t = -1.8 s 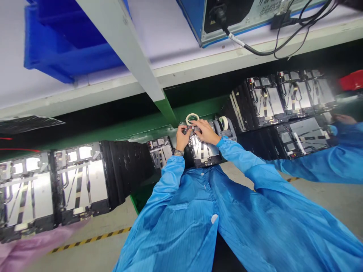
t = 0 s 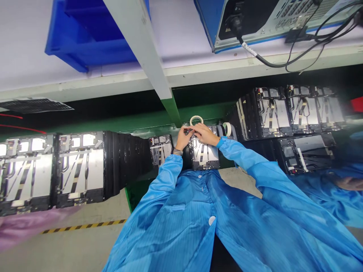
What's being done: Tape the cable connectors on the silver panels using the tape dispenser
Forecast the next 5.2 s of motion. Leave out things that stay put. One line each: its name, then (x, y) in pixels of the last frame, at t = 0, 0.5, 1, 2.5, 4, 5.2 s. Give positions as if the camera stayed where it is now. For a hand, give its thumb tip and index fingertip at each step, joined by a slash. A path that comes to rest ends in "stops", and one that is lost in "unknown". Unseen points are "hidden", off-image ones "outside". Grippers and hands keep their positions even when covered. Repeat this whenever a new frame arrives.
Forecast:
right hand: (195, 133)/(187, 127) (196, 132)/(188, 127) (196, 132)/(190, 126) (197, 141)/(196, 136) (201, 141)/(195, 135) (215, 151)/(217, 144)

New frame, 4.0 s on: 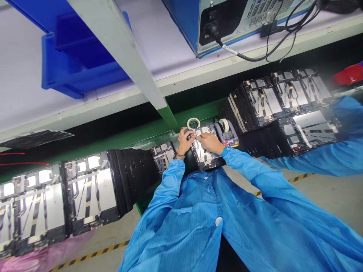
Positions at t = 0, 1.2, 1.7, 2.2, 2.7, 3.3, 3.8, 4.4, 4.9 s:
silver panel with black frame: (206, 148) (206, 148) (176, 155) (167, 161) (165, 160) (167, 159) (164, 156) stops
short strip of cream tape: hidden hidden hidden hidden hidden hidden hidden (233, 149) (244, 148)
left hand: (195, 136)/(194, 134) (194, 136)/(185, 130) (170, 155)/(167, 151) (160, 157)/(154, 159) (159, 158)/(159, 161) (158, 162)/(157, 164) (190, 137)/(187, 133) (201, 139)/(198, 132) (214, 132)/(206, 124)
right hand: (201, 141)/(194, 137) (217, 147)/(217, 141) (188, 165)/(188, 153) (169, 161)/(174, 156) (167, 162)/(171, 156) (190, 186)/(186, 184) (231, 149)/(232, 151) (230, 150)/(233, 152) (236, 153)/(242, 152)

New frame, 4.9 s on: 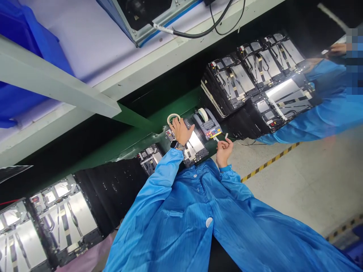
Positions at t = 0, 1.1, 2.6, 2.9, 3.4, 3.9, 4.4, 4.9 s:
short strip of cream tape: (226, 136) (178, 111) (184, 103) (188, 110) (172, 122) (161, 129) (160, 128) (168, 131)
left hand: (193, 126)/(183, 119) (187, 128)/(181, 122) (187, 129)/(181, 123) (183, 127)/(180, 121) (162, 139)/(160, 134) (170, 140)/(167, 135) stops
right hand: (219, 142)/(225, 140) (188, 125)/(180, 112) (188, 126)/(186, 105) (186, 130)/(188, 112) (178, 138)/(174, 122) (173, 136)/(163, 128) (174, 135)/(162, 129) (173, 136)/(168, 127)

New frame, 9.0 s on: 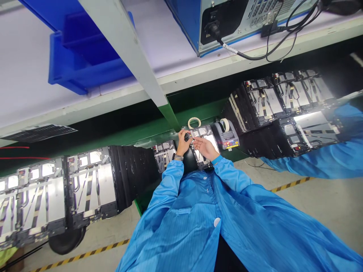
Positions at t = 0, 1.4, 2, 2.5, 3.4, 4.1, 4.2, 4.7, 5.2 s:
silver panel with black frame: (204, 147) (204, 147) (205, 146) (200, 148) (167, 159) (164, 155) stops
short strip of cream tape: hidden hidden hidden hidden hidden hidden hidden (234, 149) (236, 134)
left hand: (191, 139)/(191, 133) (192, 136)/(193, 135) (194, 137)/(192, 131) (198, 155)/(190, 148) (163, 162)/(157, 160) (191, 138)/(188, 133) (195, 136)/(191, 131) (199, 136)/(196, 130) (207, 134)/(205, 127)
right hand: (198, 139)/(195, 138) (199, 142)/(194, 139) (220, 149)/(218, 144) (213, 153)/(213, 145) (175, 169)/(175, 158) (231, 148)/(231, 151) (230, 148)/(231, 151) (230, 148)/(233, 151) (228, 140)/(236, 135)

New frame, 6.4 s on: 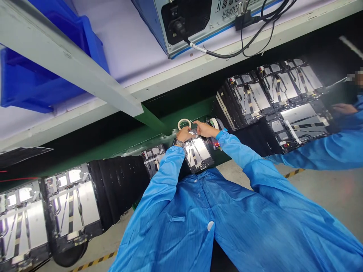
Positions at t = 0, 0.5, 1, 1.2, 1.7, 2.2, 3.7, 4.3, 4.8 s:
short strip of cream tape: (192, 122) (192, 120) (198, 114) (199, 116) (193, 137) (176, 134) hidden hidden hidden
right hand: (200, 134)/(192, 124) (197, 135)/(192, 122) (197, 130)/(198, 115) (198, 131)/(199, 118) (191, 144)/(191, 136) (182, 142)/(177, 135) (183, 149)/(182, 144) stops

